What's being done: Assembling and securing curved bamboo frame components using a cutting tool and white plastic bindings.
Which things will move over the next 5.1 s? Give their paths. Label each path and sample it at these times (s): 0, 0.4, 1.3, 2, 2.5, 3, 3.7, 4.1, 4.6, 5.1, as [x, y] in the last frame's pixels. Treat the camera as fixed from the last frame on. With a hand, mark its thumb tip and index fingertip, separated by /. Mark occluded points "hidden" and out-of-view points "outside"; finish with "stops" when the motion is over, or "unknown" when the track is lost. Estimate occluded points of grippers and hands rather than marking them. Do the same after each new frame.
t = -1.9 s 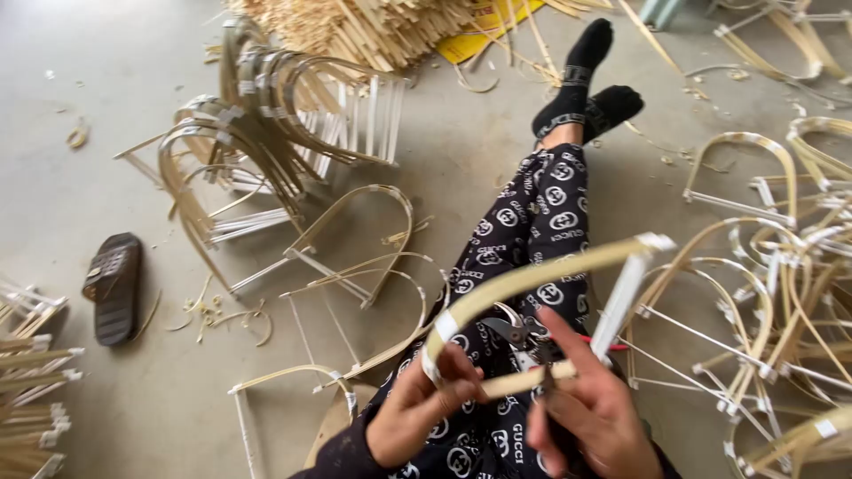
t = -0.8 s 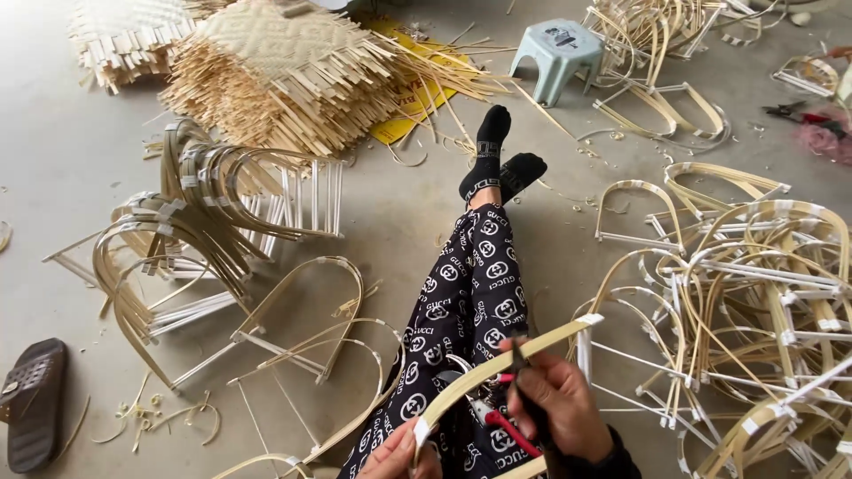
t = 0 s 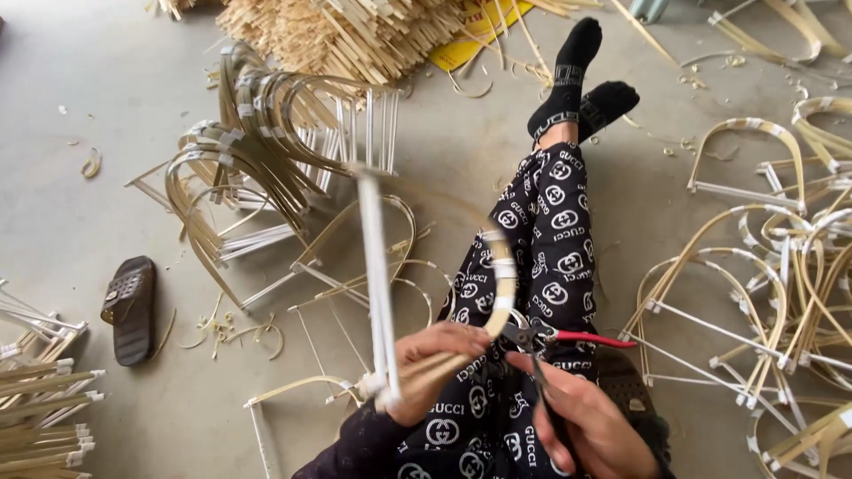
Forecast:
U-shaped bamboo frame with white crossbars: [433, 286] [472, 300] [472, 302] [495, 375] [531, 398] [557, 305] [475, 259] [533, 342] [569, 360] [734, 333]
knife with dark blade and wooden handle: [555, 416] [585, 397] [569, 416] [589, 408] outside stops
dark grey cloth: [652, 432] [652, 432] [652, 432] hidden hidden hidden [656, 453] [662, 378] [640, 343] [674, 338]
left hand: [470, 360]/[478, 353] [458, 354]/[501, 363] [464, 394]/[498, 376] [441, 392]/[465, 368] [454, 404]/[481, 378] [498, 399]/[501, 340] [459, 311]/[431, 246] [513, 349]/[529, 321] [537, 357]/[554, 353] [456, 314]/[568, 336]
right hand: [553, 387]/[518, 359] [558, 338]/[538, 328] [554, 380]/[551, 322] [586, 382]/[563, 354] [583, 365]/[583, 324] [598, 354]/[580, 345] [655, 470]/[679, 435] [691, 383]/[713, 344] [647, 345]/[635, 314] [683, 330]/[662, 323]

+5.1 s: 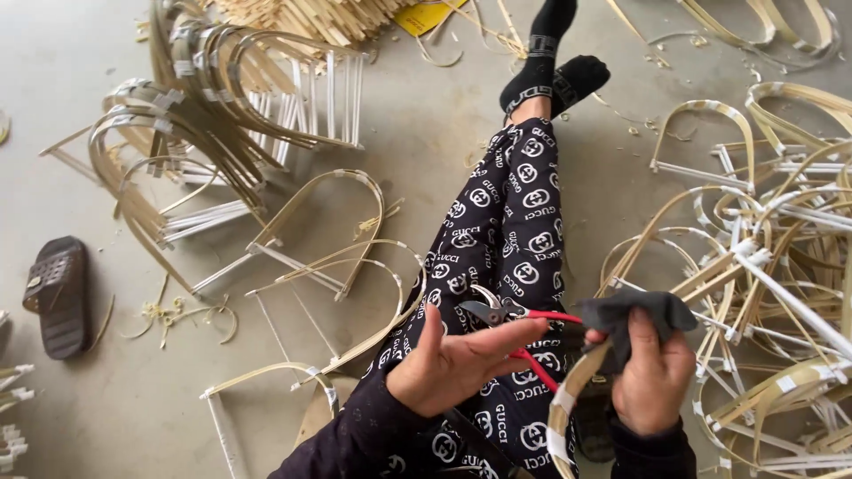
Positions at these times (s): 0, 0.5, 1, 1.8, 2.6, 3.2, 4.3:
U-shaped bamboo frame with white crossbars: [686, 313] [681, 314] [647, 360] [562, 324] [536, 348] [560, 380] [538, 283]
dark grey cloth: [632, 319] [622, 319] [531, 345] [524, 310] [560, 268] [545, 282] [480, 293]
left hand: [424, 302]/[536, 321] [499, 353]/[506, 297] [514, 398]/[530, 399] [489, 392]/[510, 392] [472, 423]/[487, 413] [500, 344]/[524, 361] [443, 380]/[460, 368]
right hand: [640, 311]/[621, 304] [630, 309]/[614, 302] [536, 349]/[539, 330] [526, 340]/[517, 347] [571, 305]/[561, 298] [554, 295]/[534, 281] [507, 306]/[488, 300]

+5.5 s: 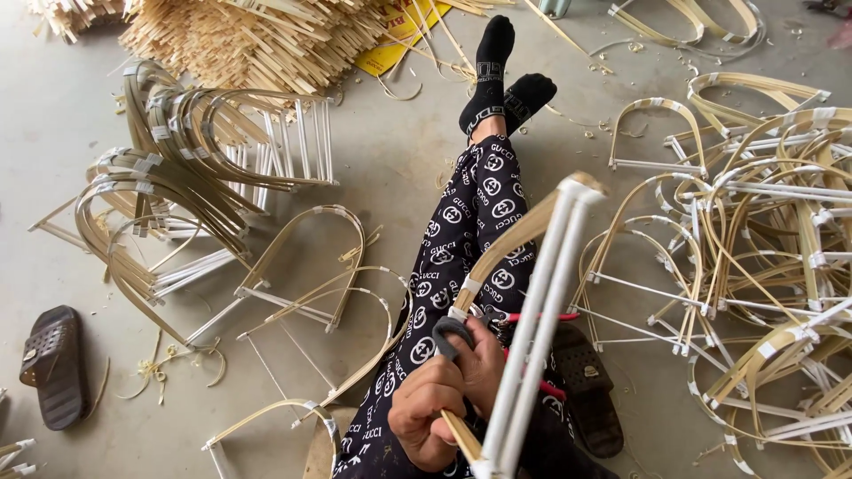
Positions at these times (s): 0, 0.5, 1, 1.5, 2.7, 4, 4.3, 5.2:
U-shaped bamboo frame with white crossbars: [519, 319] [508, 308] [541, 317] [544, 278] [581, 300] [562, 327] [626, 345] [530, 332]
dark grey cloth: [453, 334] [461, 331] [470, 328] [486, 313] [490, 326] [479, 337] [507, 335] [502, 329]
left hand: [452, 434]/[463, 407] [421, 388]/[428, 380] [457, 402]/[455, 393] [464, 377]/[485, 346] [473, 398]/[472, 410] [473, 372]/[487, 358] [495, 389]/[505, 365] [475, 408]/[498, 385]
right hand: [447, 336]/[444, 333] [491, 322]/[500, 295] [466, 327]/[475, 310] [497, 315]/[497, 315] [488, 326]/[490, 315] [478, 349]/[503, 312] [494, 341]/[501, 328] [499, 338]/[497, 336]

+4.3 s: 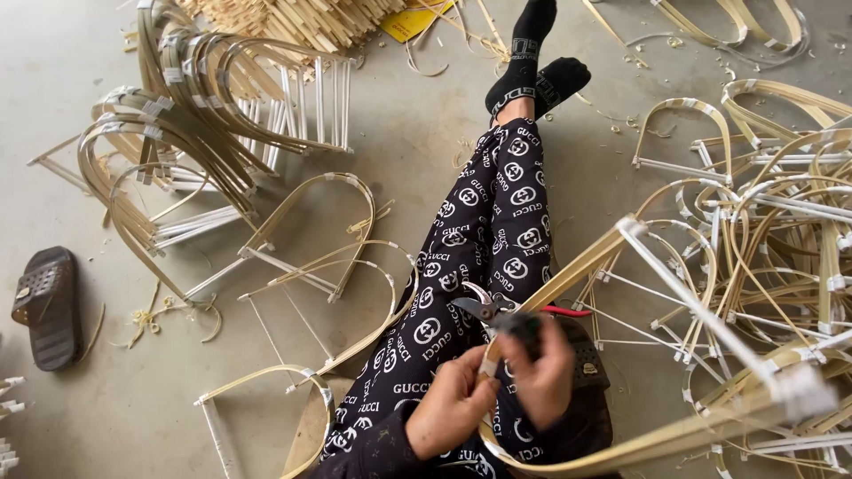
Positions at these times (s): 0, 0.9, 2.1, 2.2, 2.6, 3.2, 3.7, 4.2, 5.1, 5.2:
U-shaped bamboo frame with white crossbars: [639, 353] [540, 329] [510, 338] [519, 342] [524, 349] [468, 378] [420, 389] [464, 378] [461, 381] [456, 382]
dark grey cloth: [519, 330] [514, 323] [555, 319] [500, 333] [512, 325] [533, 356] [583, 398] stops
left hand: [499, 383]/[511, 360] [477, 400]/[502, 378] [465, 406]/[484, 394] [459, 400]/[479, 379] [460, 397]/[479, 388] [487, 366]/[501, 327] [450, 330]/[467, 311] [420, 303]/[432, 291] [392, 361]/[420, 313] [398, 341]/[418, 314]
right hand: [504, 335]/[511, 322] [508, 333]/[505, 330] [520, 313]/[513, 319] [490, 342]/[490, 335] [497, 333]/[495, 329] [512, 360]/[514, 333] [575, 399]/[605, 381] [521, 394]/[525, 351] [530, 343]/[513, 329] [540, 336]/[519, 324]

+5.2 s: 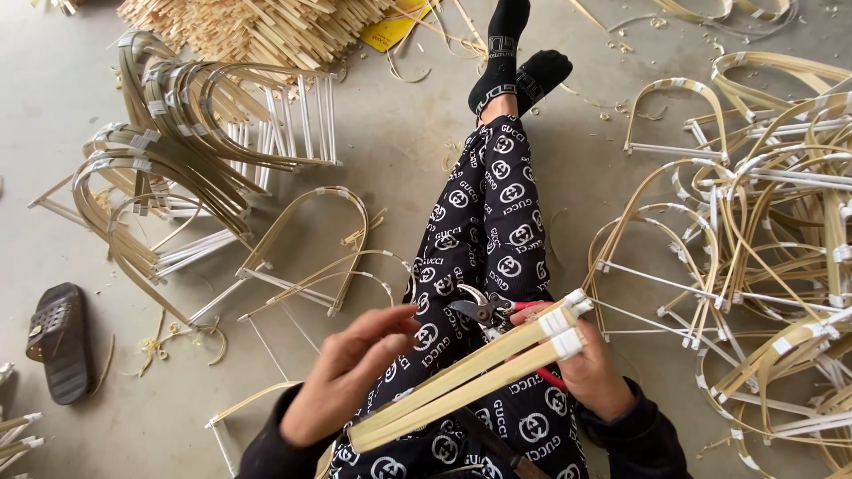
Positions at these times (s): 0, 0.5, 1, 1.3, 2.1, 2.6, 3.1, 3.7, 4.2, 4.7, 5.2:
U-shaped bamboo frame with white crossbars: [466, 379] [399, 361] [355, 240] [417, 281] [518, 339] [547, 360] [549, 390] [556, 393] [522, 406] [590, 392] [548, 385]
knife with dark blade and wooden handle: [499, 448] [499, 448] [462, 408] [487, 387] [496, 352] [467, 398] [458, 413] [468, 407] [516, 381] [457, 426] [507, 434]
left hand: [399, 342]/[420, 314] [407, 341]/[435, 330] [350, 306]/[344, 293] [412, 338]/[405, 336] [426, 369]/[451, 353] [448, 371]/[472, 365] [445, 371]/[465, 369] [437, 369]/[457, 373] [414, 392]/[432, 397] [445, 373]/[466, 378] [402, 397]/[424, 399]
right hand: [548, 329]/[526, 317] [482, 315]/[460, 302] [469, 432]/[462, 383] [481, 360]/[464, 348] [495, 403]/[483, 341] [460, 438]/[461, 390] [446, 444]/[456, 394] [451, 434]/[449, 381] [496, 398]/[485, 395] [450, 449]/[450, 394] [513, 409]/[510, 375]

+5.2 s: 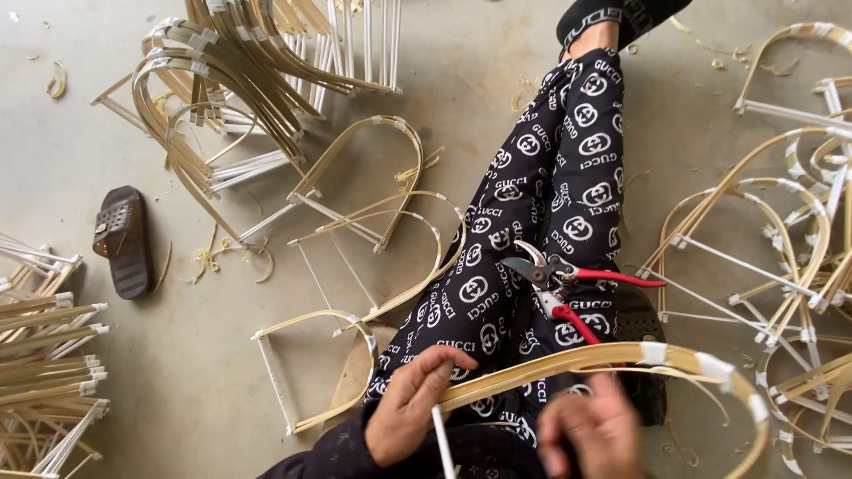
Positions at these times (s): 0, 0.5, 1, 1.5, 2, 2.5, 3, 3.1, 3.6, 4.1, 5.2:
U-shaped bamboo frame with white crossbars: [612, 379] [609, 368] [619, 355] [632, 367] [625, 371] [581, 383] [568, 382] [548, 389] [511, 413] [499, 416] [476, 404]
knife with dark blade and wooden handle: [566, 446] [570, 411] [565, 411] [486, 431] [489, 433] [545, 415] [504, 433] [511, 426] [482, 430] [483, 415] [499, 444]
left hand: [446, 366]/[469, 370] [452, 376]/[473, 382] [474, 384]/[495, 386] [469, 377]/[491, 381] [467, 380]/[490, 389] [431, 392]/[453, 399] [425, 409]/[443, 427] [409, 419]/[425, 443] [377, 433]/[392, 448] [446, 412]/[461, 412] [422, 425]/[438, 419]
right hand: [566, 395]/[566, 356] [567, 384]/[556, 367] [560, 389]/[553, 348] [487, 429]/[490, 372] [490, 433]/[488, 381] [539, 400]/[537, 388] [496, 418]/[494, 407] [510, 412]/[498, 385] [481, 424]/[474, 398] [489, 423]/[484, 388] [492, 452]/[524, 379]

